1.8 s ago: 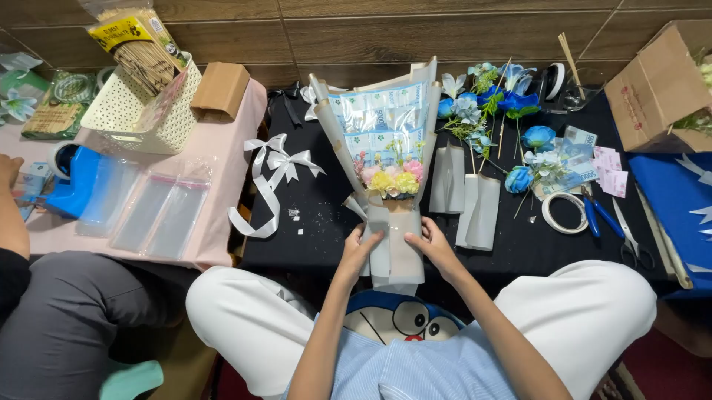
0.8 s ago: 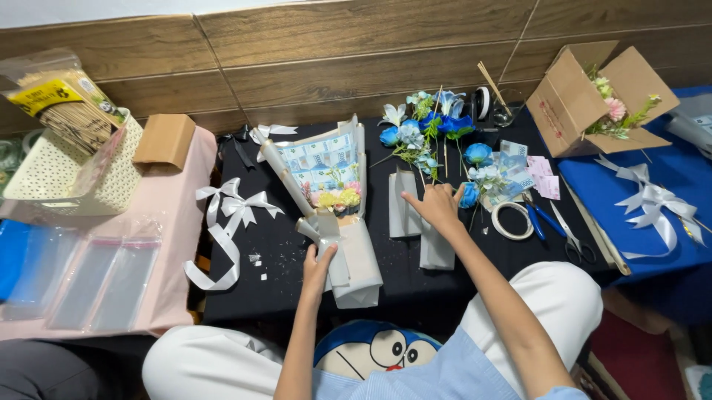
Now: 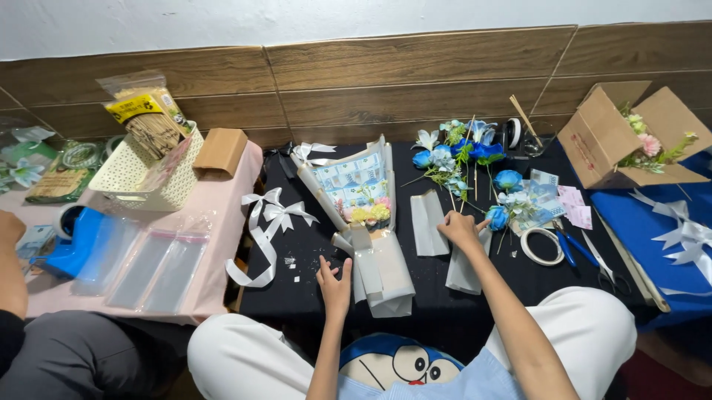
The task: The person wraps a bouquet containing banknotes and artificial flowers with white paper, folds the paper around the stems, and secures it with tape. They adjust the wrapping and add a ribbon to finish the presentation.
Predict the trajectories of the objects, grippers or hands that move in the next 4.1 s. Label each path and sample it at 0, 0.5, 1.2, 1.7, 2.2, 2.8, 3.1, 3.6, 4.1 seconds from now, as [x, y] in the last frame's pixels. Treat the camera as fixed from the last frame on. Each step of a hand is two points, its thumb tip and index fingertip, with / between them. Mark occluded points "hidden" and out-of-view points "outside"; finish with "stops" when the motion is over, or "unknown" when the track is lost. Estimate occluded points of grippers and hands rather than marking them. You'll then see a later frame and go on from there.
folded white wrapping paper with gold edge: [428, 223] [432, 222] [418, 233] [411, 250] [413, 245] [405, 251] [401, 262] [387, 282] [377, 259]
left hand: [349, 259]/[322, 259] [341, 270]/[313, 251] [393, 288]/[386, 271] [409, 260]/[408, 243] [420, 260]/[405, 243] [403, 264]/[393, 248] [390, 273]/[376, 242] [381, 287]/[383, 272] [373, 259]/[374, 245]
right hand: [436, 227]/[443, 226] [448, 223]/[448, 227] [425, 237]/[430, 231] [417, 253]/[421, 255] [415, 250]/[415, 250] [419, 247]/[414, 247] [412, 262]/[414, 245] [395, 279]/[399, 283] [387, 249]/[389, 237]

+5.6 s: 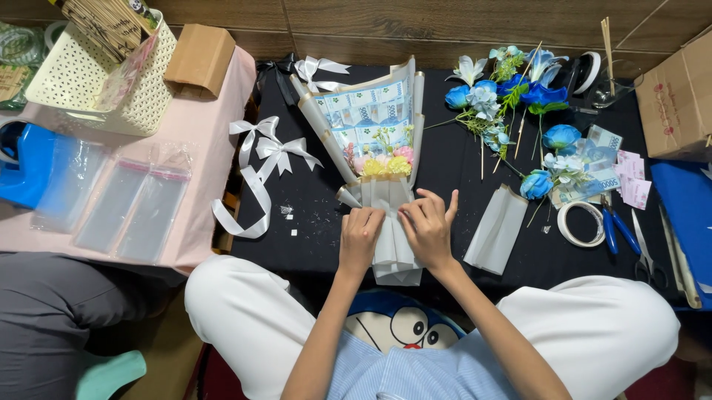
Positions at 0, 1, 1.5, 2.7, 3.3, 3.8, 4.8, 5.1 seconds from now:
left hand: [383, 217]/[385, 216] [386, 241]/[390, 223] [385, 242]/[387, 220] [398, 242]/[392, 217] [403, 245]/[394, 219] stops
right hand: [400, 212]/[402, 213] [400, 227]/[400, 220] [400, 228]/[400, 220] [403, 228]/[400, 217] [403, 228]/[402, 221] [403, 227]/[402, 220] [412, 227]/[403, 220] [416, 226]/[403, 221]

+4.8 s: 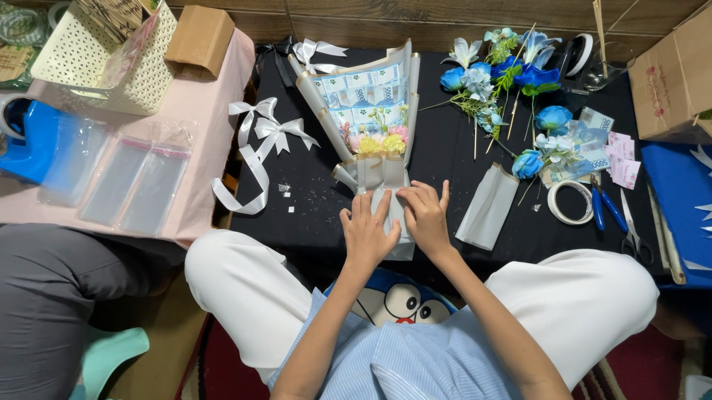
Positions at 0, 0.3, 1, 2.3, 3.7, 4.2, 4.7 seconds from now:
right hand: [405, 202]/[397, 195] [409, 201]/[397, 196] [540, 144]/[531, 130] [579, 100]/[575, 101] [431, 203]/[411, 180] [411, 195]/[408, 181] [405, 194]/[411, 180]

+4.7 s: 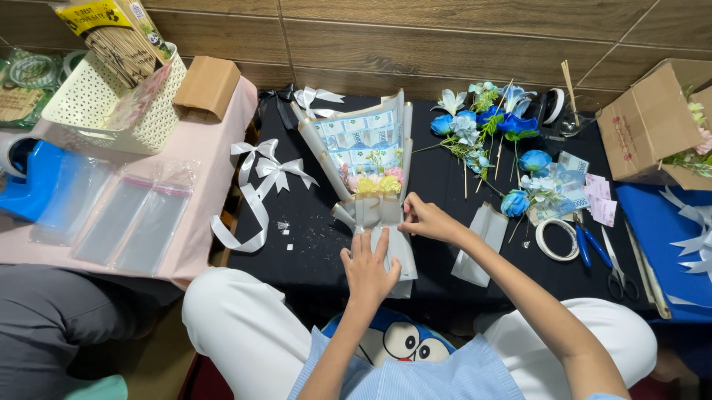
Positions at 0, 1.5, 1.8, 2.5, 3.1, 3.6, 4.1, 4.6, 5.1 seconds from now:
left hand: [394, 260]/[386, 231] [392, 261]/[384, 232] [391, 257]/[385, 227] [405, 267]/[374, 233] [406, 264]/[375, 232] [407, 268]/[375, 234] [409, 265]/[377, 231] [405, 271]/[375, 241] [405, 275]/[374, 243]
right hand: [398, 229]/[404, 216] [411, 231]/[425, 232] [505, 178]/[503, 182] [554, 129]/[555, 133] [553, 145]/[554, 149] [561, 149]/[565, 153] [531, 175]/[524, 172] [390, 232]/[378, 227] [371, 231]/[347, 212]

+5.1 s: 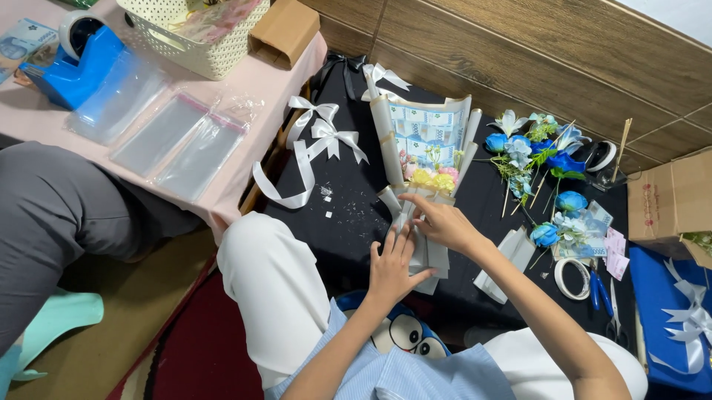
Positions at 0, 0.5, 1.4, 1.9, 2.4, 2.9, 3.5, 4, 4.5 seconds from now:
left hand: [439, 274]/[414, 234] [435, 274]/[411, 241] [438, 277]/[412, 238] [440, 276]/[412, 239] [436, 275]/[412, 234] [425, 272]/[413, 235] [421, 252]/[419, 223] [425, 253]/[413, 219] [403, 236]/[394, 210]
right hand: [418, 222]/[399, 197] [417, 220]/[390, 190] [413, 221]/[383, 190] [412, 216]/[384, 184] [439, 211]/[429, 189] [428, 235]/[411, 224] [423, 244]/[411, 226] [426, 245]/[414, 226] [430, 244]/[416, 227]

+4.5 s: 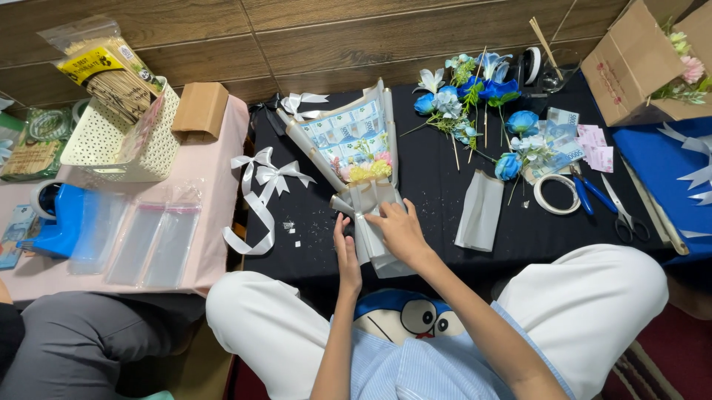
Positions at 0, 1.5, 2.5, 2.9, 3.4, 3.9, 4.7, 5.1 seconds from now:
folded white wrapping paper with gold edge: [479, 211] [479, 211] [479, 211] [479, 211] [474, 214] [454, 220] [463, 200] [447, 216]
left hand: [347, 235]/[340, 214] [384, 234]/[381, 215] [386, 236]/[379, 213] [377, 237]/[372, 216] [375, 235]/[367, 215] [384, 239]/[372, 211] [463, 198]/[439, 171] [449, 206]/[444, 198]
right hand: [387, 228]/[368, 219] [399, 219]/[395, 207] [403, 219]/[394, 204] [500, 194]/[491, 188] [475, 208]/[482, 212] [461, 223]/[470, 205] [463, 198]/[466, 193] [450, 204]/[446, 202]

